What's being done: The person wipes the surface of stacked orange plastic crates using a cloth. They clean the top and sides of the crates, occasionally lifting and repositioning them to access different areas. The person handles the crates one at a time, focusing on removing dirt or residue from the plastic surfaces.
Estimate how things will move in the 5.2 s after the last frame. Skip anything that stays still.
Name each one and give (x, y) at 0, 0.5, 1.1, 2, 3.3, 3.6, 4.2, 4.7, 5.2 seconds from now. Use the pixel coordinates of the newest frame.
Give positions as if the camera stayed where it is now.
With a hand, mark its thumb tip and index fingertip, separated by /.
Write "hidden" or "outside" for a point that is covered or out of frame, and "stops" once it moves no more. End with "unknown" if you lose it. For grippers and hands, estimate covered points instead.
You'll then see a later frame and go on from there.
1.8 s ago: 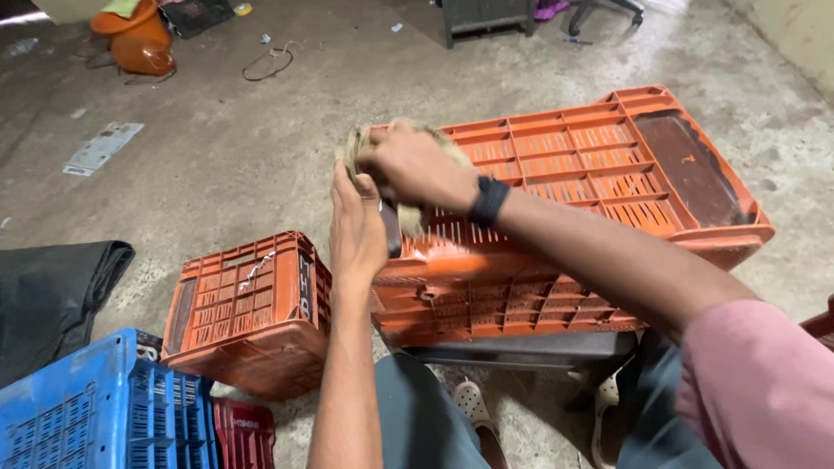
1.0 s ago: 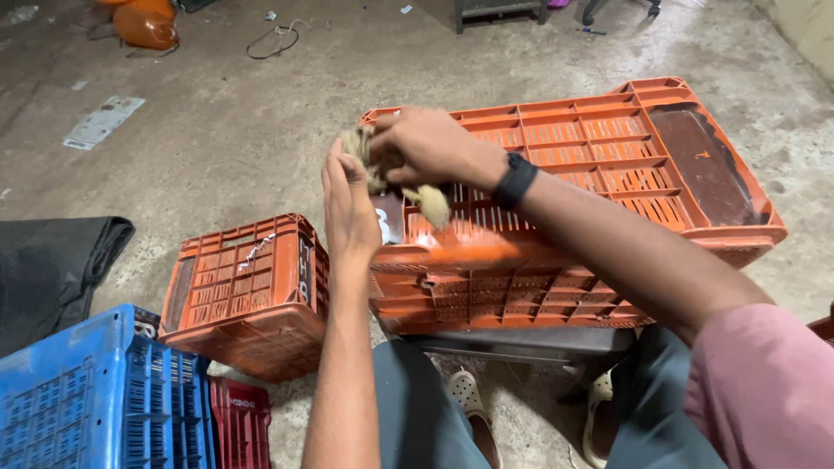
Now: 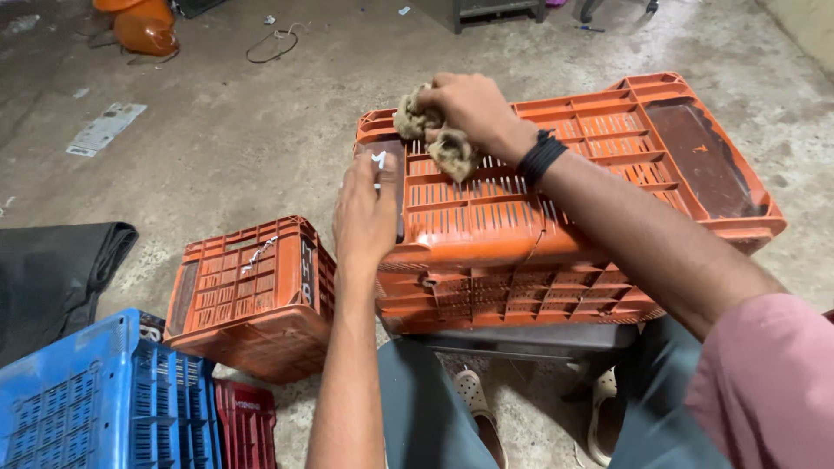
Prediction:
beige cleaning cloth: (434, 130) (441, 196) (419, 120) (544, 151) (402, 116) (387, 124) (442, 139) (435, 177) (614, 152)
orange plastic crate marked MHB: (560, 202) (555, 207) (554, 206) (555, 209) (565, 202) (566, 197) (560, 204) (553, 202) (537, 209)
left hand: (386, 161)/(370, 156) (376, 176)/(371, 162) (401, 182)/(392, 161) (408, 183)/(386, 161) (409, 190)/(389, 166) (409, 186)/(389, 165) (411, 184)/(392, 168) (380, 191)/(385, 160) (394, 186)/(389, 165)
right hand: (422, 132)/(414, 106) (444, 253)/(432, 227) (432, 110)/(410, 88) (582, 174)/(586, 130) (400, 107)/(385, 84) (381, 124)/(388, 105) (442, 151)/(470, 129) (430, 226)/(417, 185) (646, 161)/(656, 113)

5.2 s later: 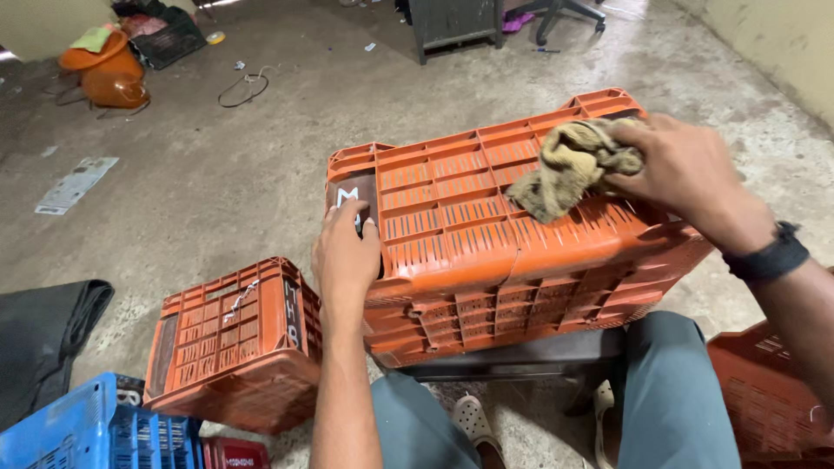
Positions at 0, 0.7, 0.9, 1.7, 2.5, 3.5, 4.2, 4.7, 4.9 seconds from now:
beige cleaning cloth: (573, 167) (474, 215) (597, 191) (501, 222) (575, 119) (485, 240) (572, 230) (423, 205) (491, 153)
orange plastic crate marked MHB: (508, 228) (520, 226) (506, 232) (510, 227) (506, 228) (524, 217) (519, 218) (510, 222) (521, 223)
left hand: (367, 219)/(360, 199) (360, 218)/(355, 204) (361, 216)/(358, 202) (354, 218)/(351, 206) (411, 243)/(369, 208) (410, 234)/(373, 202) (403, 216)/(378, 201) (389, 209)/(370, 183) (413, 197)/(394, 175)
right hand: (604, 173)/(607, 128) (506, 258)/(478, 209) (635, 222)/(624, 170) (518, 260)/(494, 221) (593, 106)/(574, 77) (457, 296)/(446, 254) (572, 271)/(587, 234) (443, 224)/(435, 184) (522, 144)/(511, 116)

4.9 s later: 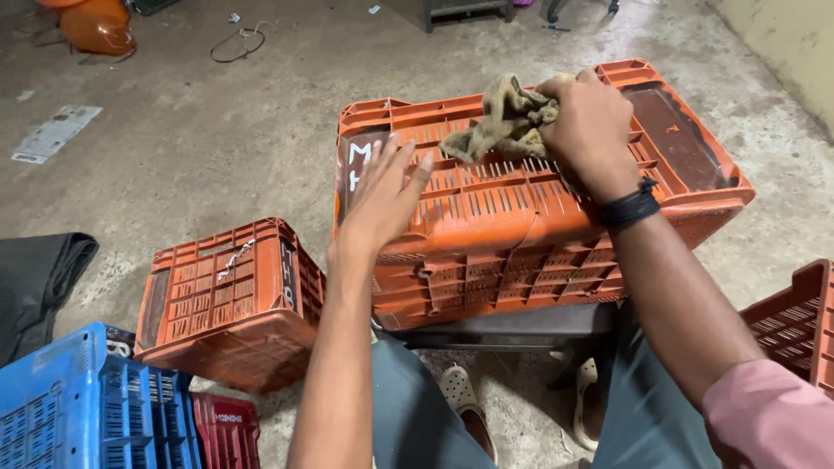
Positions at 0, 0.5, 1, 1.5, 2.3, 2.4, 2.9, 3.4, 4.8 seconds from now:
beige cleaning cloth: (508, 124) (443, 160) (592, 123) (484, 151) (598, 136) (543, 144) (551, 281) (638, 349) (678, 348)
orange plastic crate marked MHB: (534, 195) (529, 192) (514, 203) (521, 201) (519, 197) (528, 203) (530, 200) (537, 197) (180, 182)
left hand: (429, 160)/(408, 139) (392, 129)/(422, 140) (420, 139)/(422, 160) (406, 131)/(382, 111) (430, 148)/(418, 123) (428, 147)/(416, 126) (417, 139)/(401, 126) (506, 86)/(487, 69) (182, 115)/(130, 118)
right hand: (540, 117)/(532, 86) (435, 203)/(421, 163) (640, 120)/(635, 90) (429, 175)/(416, 148) (616, 141)/(610, 100) (542, 162)/(537, 136) (538, 317)/(529, 280) (661, 362)/(670, 321) (699, 362)/(706, 325)

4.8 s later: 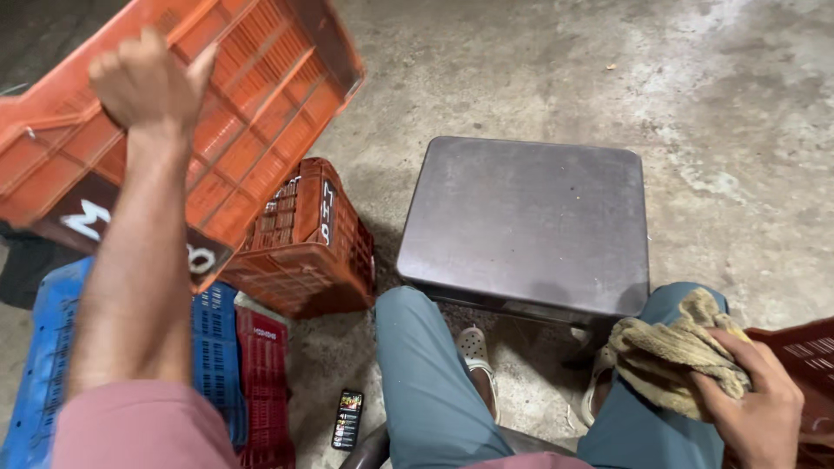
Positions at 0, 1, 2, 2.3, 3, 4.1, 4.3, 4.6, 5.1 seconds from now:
beige cleaning cloth: (675, 354) (597, 340) (580, 373) (632, 414) outside outside outside (745, 225) (657, 198)
orange plastic crate marked MHB: (189, 130) (224, 180) hidden hidden (202, 166) stops
dusty orange plastic crate: (801, 371) (801, 371) (579, 230) (602, 214) (584, 205) (508, 195) (537, 192) (514, 170) (506, 189)
left hand: (203, 62)/(154, 62) (206, 154)/(200, 176) (539, 245)/(534, 242) (550, 234)/(546, 226) (440, 304)/(446, 278) (360, 258)/(365, 265) (329, 239)/(340, 237) (421, 247)/(430, 217) (594, 163)/(579, 129)
right hand: (694, 372)/(711, 336) (611, 361)/(620, 322) (612, 384)/(637, 366) (657, 398)/(685, 376) outside outside outside (764, 221)/(798, 175) (638, 179)/(644, 138)

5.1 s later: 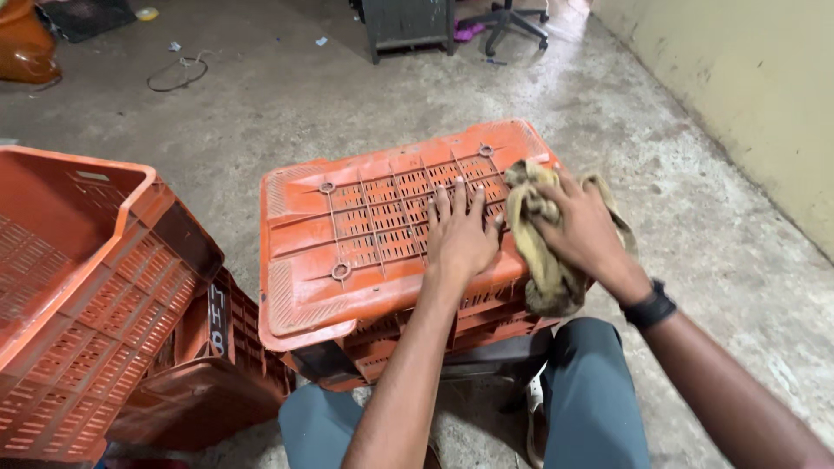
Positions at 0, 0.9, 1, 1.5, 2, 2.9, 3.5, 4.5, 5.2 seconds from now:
beige cleaning cloth: (554, 237) (519, 186) (532, 205) (514, 152) (368, 164) (344, 177) (474, 175) (309, 221) (354, 211)
dusty orange plastic crate: (424, 248) (434, 244) (429, 244) (435, 244) (442, 237) (437, 239) (435, 251) (472, 233) (444, 236)
left hand: (496, 214)/(477, 184) (496, 222)/(474, 181) (492, 226)/(473, 179) (499, 228)/(484, 183) (429, 190)/(392, 171) (407, 178)/(370, 177) (314, 203)/(262, 180) (213, 200)/(236, 202) (297, 189)/(297, 171)
right hand: (535, 223)/(532, 187) (528, 197)/(525, 171) (535, 227)/(531, 198) (529, 145)/(517, 125) (366, 171)/(343, 149) (352, 177)/(333, 162) (487, 175)/(481, 149) (313, 235)/(279, 221) (342, 230)/(318, 208)

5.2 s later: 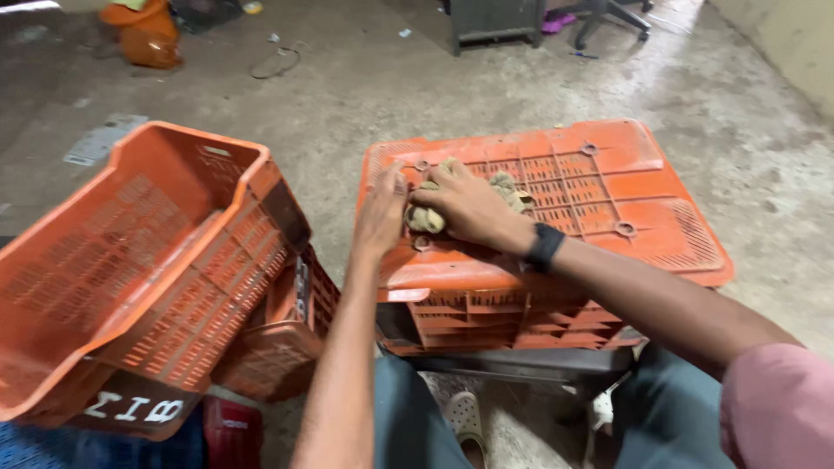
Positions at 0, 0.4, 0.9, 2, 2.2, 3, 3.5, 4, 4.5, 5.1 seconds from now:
beige cleaning cloth: (450, 202) (454, 189) (626, 254) (664, 215) (615, 227) (604, 168) (467, 140) (533, 157) (655, 245) (611, 136)
left hand: (401, 177)/(397, 161) (397, 177)/(402, 171) (411, 183)/(409, 178) (412, 177)/(408, 177) (418, 179)/(414, 173) (484, 215)/(478, 179) (474, 193)/(449, 151) (446, 187)/(431, 159) (450, 190)/(438, 164) (465, 199)/(469, 191)
right hand: (436, 219)/(418, 196) (417, 199)/(410, 170) (622, 276)/(600, 234) (648, 225)/(666, 203) (571, 236)/(567, 208) (606, 171)/(626, 139) (466, 148)/(470, 130) (546, 149)/(532, 123) (684, 258)/(687, 217) (621, 105)/(624, 78)

